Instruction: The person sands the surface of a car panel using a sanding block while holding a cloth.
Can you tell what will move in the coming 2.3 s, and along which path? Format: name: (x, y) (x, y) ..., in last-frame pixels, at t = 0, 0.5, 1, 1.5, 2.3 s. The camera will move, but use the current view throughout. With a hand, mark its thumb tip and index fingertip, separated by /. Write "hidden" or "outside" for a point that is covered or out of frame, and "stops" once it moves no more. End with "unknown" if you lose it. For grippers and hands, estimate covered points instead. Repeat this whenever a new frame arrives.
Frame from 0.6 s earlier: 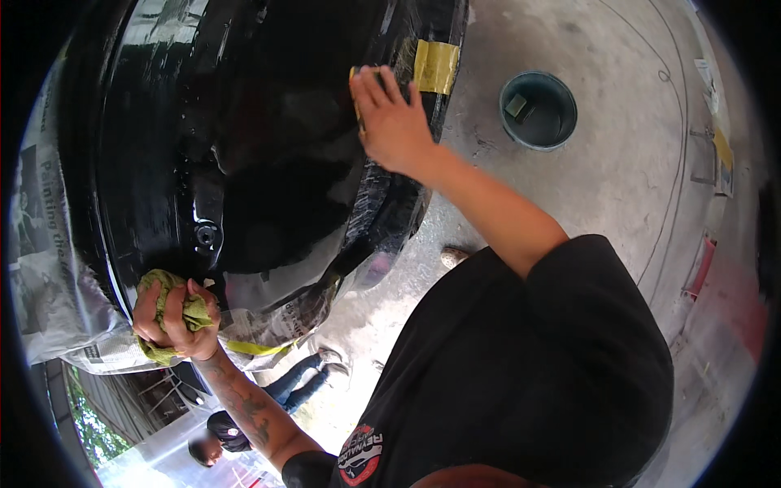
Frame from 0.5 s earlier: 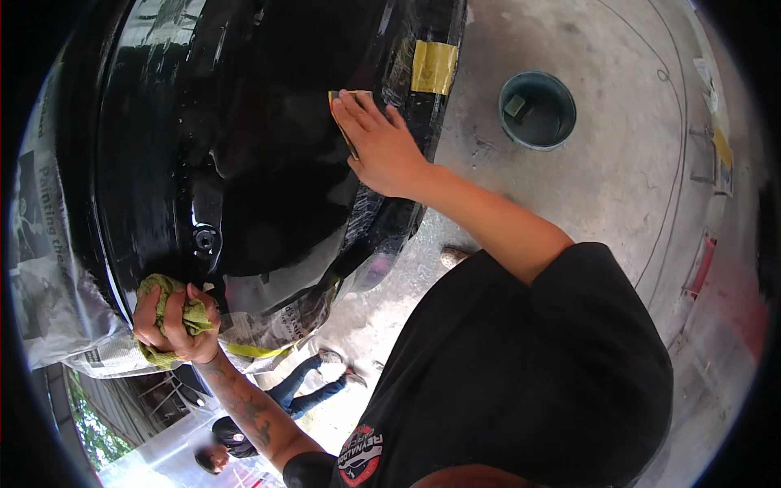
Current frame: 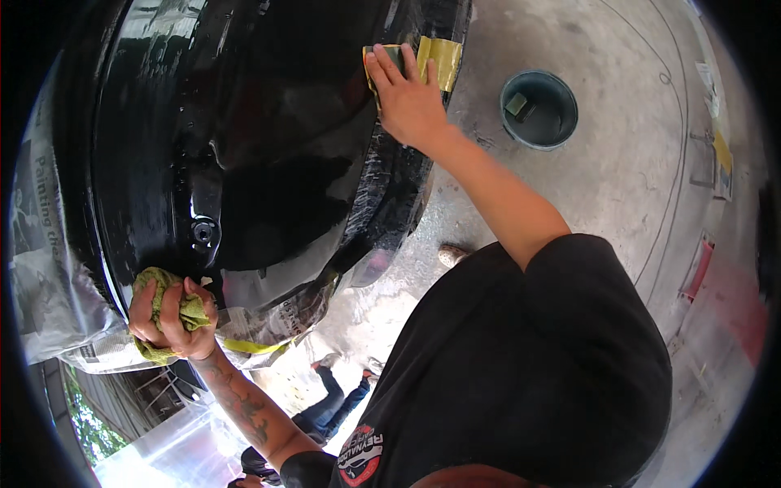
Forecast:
sanding block with yellow sandpaper: (387, 71) (384, 68) (365, 120) (337, 121) (292, 36)
crumpled green cloth: (167, 312) (166, 316) (166, 317) (167, 317) (135, 40)
left hand: (178, 277)/(173, 284) (178, 280)/(173, 287) (179, 280)/(173, 285) (180, 280)/(174, 287) (185, 38)/(192, 15)
right hand: (375, 112)/(364, 65) (381, 99)/(368, 57) (378, 141)/(355, 100) (329, 158)/(325, 104) (254, 76)/(279, 27)

